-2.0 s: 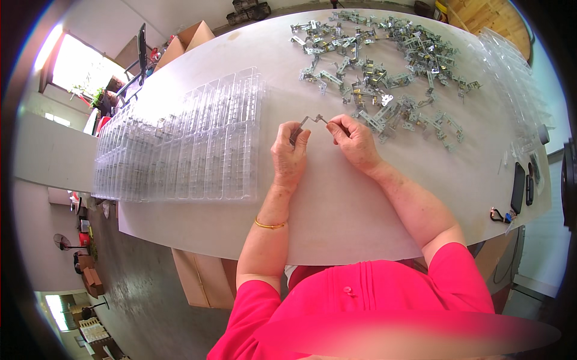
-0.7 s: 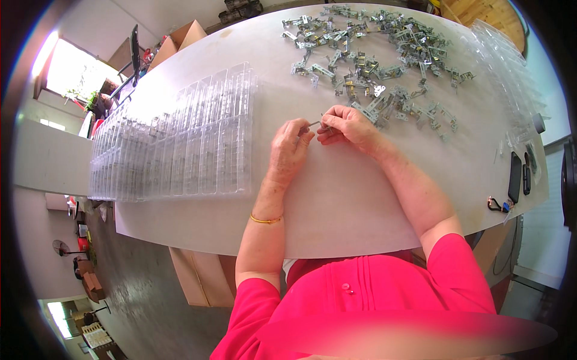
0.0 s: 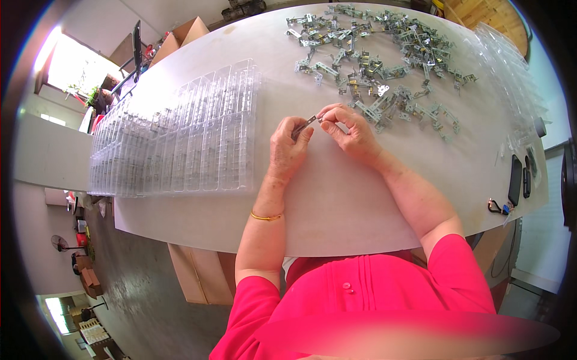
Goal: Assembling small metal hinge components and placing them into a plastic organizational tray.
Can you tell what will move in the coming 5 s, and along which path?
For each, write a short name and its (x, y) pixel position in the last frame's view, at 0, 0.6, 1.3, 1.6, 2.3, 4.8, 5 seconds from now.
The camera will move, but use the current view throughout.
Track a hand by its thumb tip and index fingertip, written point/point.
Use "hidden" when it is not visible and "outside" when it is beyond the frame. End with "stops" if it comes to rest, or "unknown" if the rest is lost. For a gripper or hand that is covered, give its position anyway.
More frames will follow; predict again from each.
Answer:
thin metal pin tool: (330, 121) (329, 117) (316, 125) (314, 123) (318, 115) (328, 110) (327, 106)
slotted metal hinge bracket: (306, 124) (308, 116) (303, 119) (302, 119) (315, 128) (317, 119) (322, 124)
left hand: (310, 128)/(305, 124) (298, 118)/(303, 106) (297, 120)/(302, 127) (297, 120)/(298, 125) (313, 128)/(309, 131) (310, 128)/(307, 122) (314, 131)/(321, 128)
right hand: (325, 123)/(326, 121) (331, 110)/(326, 114) (315, 125)/(312, 127) (316, 124)/(314, 123) (320, 120)/(321, 118) (331, 105)/(326, 107) (330, 103)/(326, 103)

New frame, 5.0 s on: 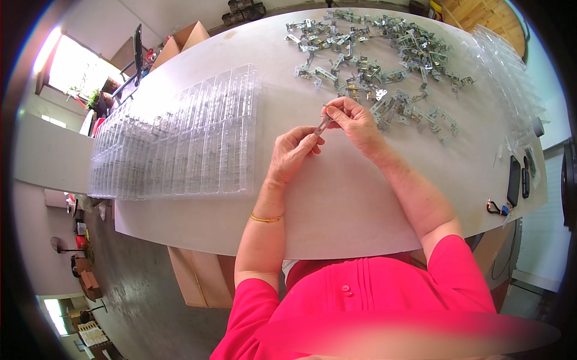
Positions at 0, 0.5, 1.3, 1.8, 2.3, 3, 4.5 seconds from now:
thin metal pin tool: (326, 111) (318, 116) (315, 124) (324, 118) (323, 117) (333, 112) (330, 114)
slotted metal hinge bracket: (321, 128) (309, 116) (311, 118) (310, 125) (306, 125) (308, 111) (153, 165)
left hand: (314, 135)/(320, 132) (308, 128)/(306, 121) (310, 131)/(304, 120) (301, 132)/(299, 130) (302, 131)/(297, 128) (307, 119)/(301, 117) (164, 161)/(163, 166)
right hand: (329, 107)/(325, 107) (326, 120)/(323, 115) (321, 127)/(323, 126) (326, 121)/(326, 123) (327, 120)/(327, 123) (334, 115)/(333, 118) (332, 116)/(332, 120)

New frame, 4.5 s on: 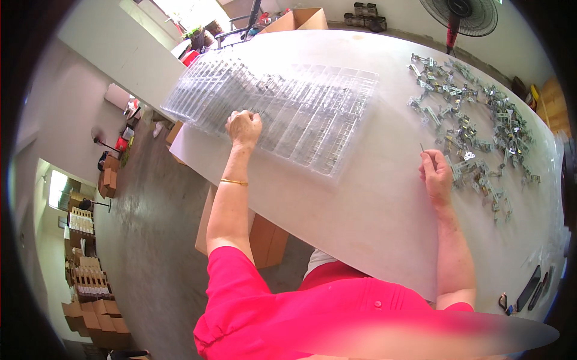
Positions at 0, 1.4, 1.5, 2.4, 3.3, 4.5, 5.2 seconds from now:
thin metal pin tool: (423, 151) (428, 140) (427, 140) (425, 145) (415, 152) (425, 146) (413, 151)
slotted metal hinge bracket: (417, 102) (410, 102) (409, 105) (397, 148) (401, 146) stops
left hand: (256, 115)/(252, 118) (414, 115)/(406, 109) (412, 114)/(405, 110) (399, 150)/(389, 142) (400, 144)/(399, 149) (402, 149)/(403, 152) (398, 142)/(400, 146)

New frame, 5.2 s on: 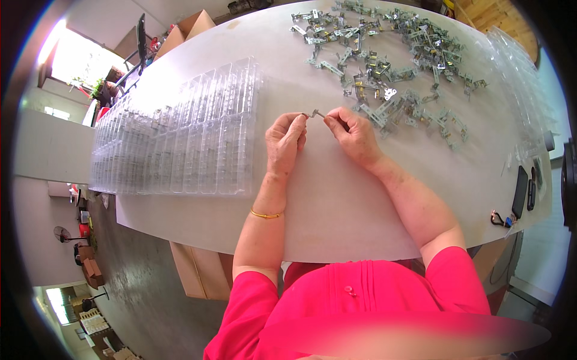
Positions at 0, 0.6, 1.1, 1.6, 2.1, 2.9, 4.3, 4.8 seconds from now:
thin metal pin tool: (324, 117) (321, 116) (332, 114) (330, 122) (338, 105) (319, 116) stops
slotted metal hinge bracket: (309, 115) (325, 124) (328, 122) (322, 120) (318, 115) (307, 116) (317, 127) (309, 115)
left hand: (302, 116)/(307, 118) (317, 123)/(318, 125) (330, 133)/(328, 131) (314, 117)/(318, 124) (305, 120)/(312, 103) (301, 115)/(312, 125) (322, 128)/(313, 136) (303, 115)/(313, 126)
right hand: (327, 120)/(329, 120) (334, 122)/(325, 117) (336, 117)/(332, 121) (332, 125)/(331, 124) (342, 107)/(338, 108) (325, 119)/(322, 122) (327, 116)/(329, 113) (325, 115)/(324, 119)

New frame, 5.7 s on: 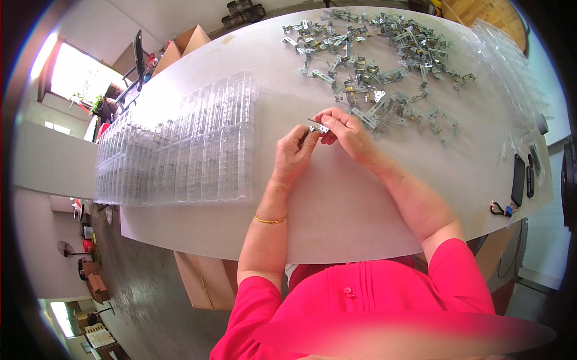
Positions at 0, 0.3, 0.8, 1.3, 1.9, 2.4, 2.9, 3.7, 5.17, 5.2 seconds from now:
thin metal pin tool: (315, 121) (317, 118) (325, 111) (325, 106) (318, 123) (320, 118) (321, 115) (337, 108) (333, 117) (333, 117)
slotted metal hinge bracket: (315, 130) (317, 137) (315, 127) (309, 115) (313, 118) (304, 121) (302, 126) (310, 113) (173, 123) (173, 123)
left hand: (315, 132)/(313, 138) (325, 139)/(315, 142) (318, 134)/(312, 132) (312, 129)/(311, 126) (315, 130)/(307, 122) (304, 128)/(300, 131) (306, 130)/(295, 131) (311, 122)/(303, 122) (173, 126)/(171, 128) (173, 126)/(171, 129)
right hand: (324, 120)/(316, 121) (320, 121)/(316, 119) (328, 113)/(323, 113) (330, 112)/(326, 109) (322, 125)/(323, 124) (325, 122)/(326, 122) (326, 119)/(325, 120) (339, 110)/(335, 112) (336, 120)/(334, 122) (335, 121)/(333, 122)

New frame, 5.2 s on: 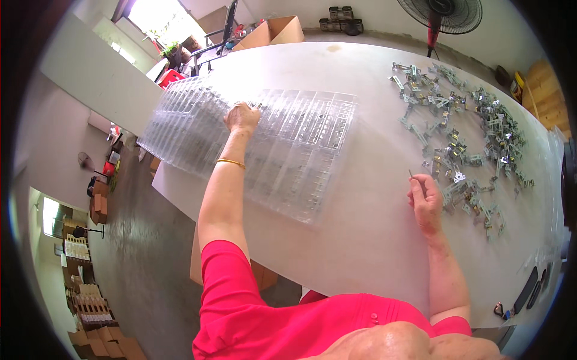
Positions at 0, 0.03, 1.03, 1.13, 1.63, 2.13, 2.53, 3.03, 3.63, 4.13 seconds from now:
thin metal pin tool: (412, 176) (412, 177) (371, 196) (375, 204) hidden hidden hidden hidden (343, 216) (345, 216)
slotted metal hinge bracket: (437, 191) (437, 191) (437, 191) (437, 191) (439, 203) (456, 233) stops
slotted metal hinge bracket: hidden hidden (451, 188) (451, 188) (451, 188) (453, 187) (449, 183) (452, 192) (426, 168) (407, 165)
left hand: (252, 109)/(249, 110) (252, 110)/(248, 111) (425, 164)/(427, 160) (430, 182)/(434, 177) (413, 190)/(414, 187) (440, 185)/(434, 177) (441, 184)/(431, 179) (440, 193)/(430, 187) (413, 156)/(402, 157) (395, 160)/(384, 157)
right hand: (413, 181)/(411, 181) (413, 181)/(410, 181) (380, 199)/(379, 199) (378, 200)/(375, 198) (361, 216)/(359, 215) (353, 220)/(350, 218) (351, 220)/(345, 215) (353, 225)/(349, 219) (350, 219)/(350, 217) (351, 219)/(353, 218)

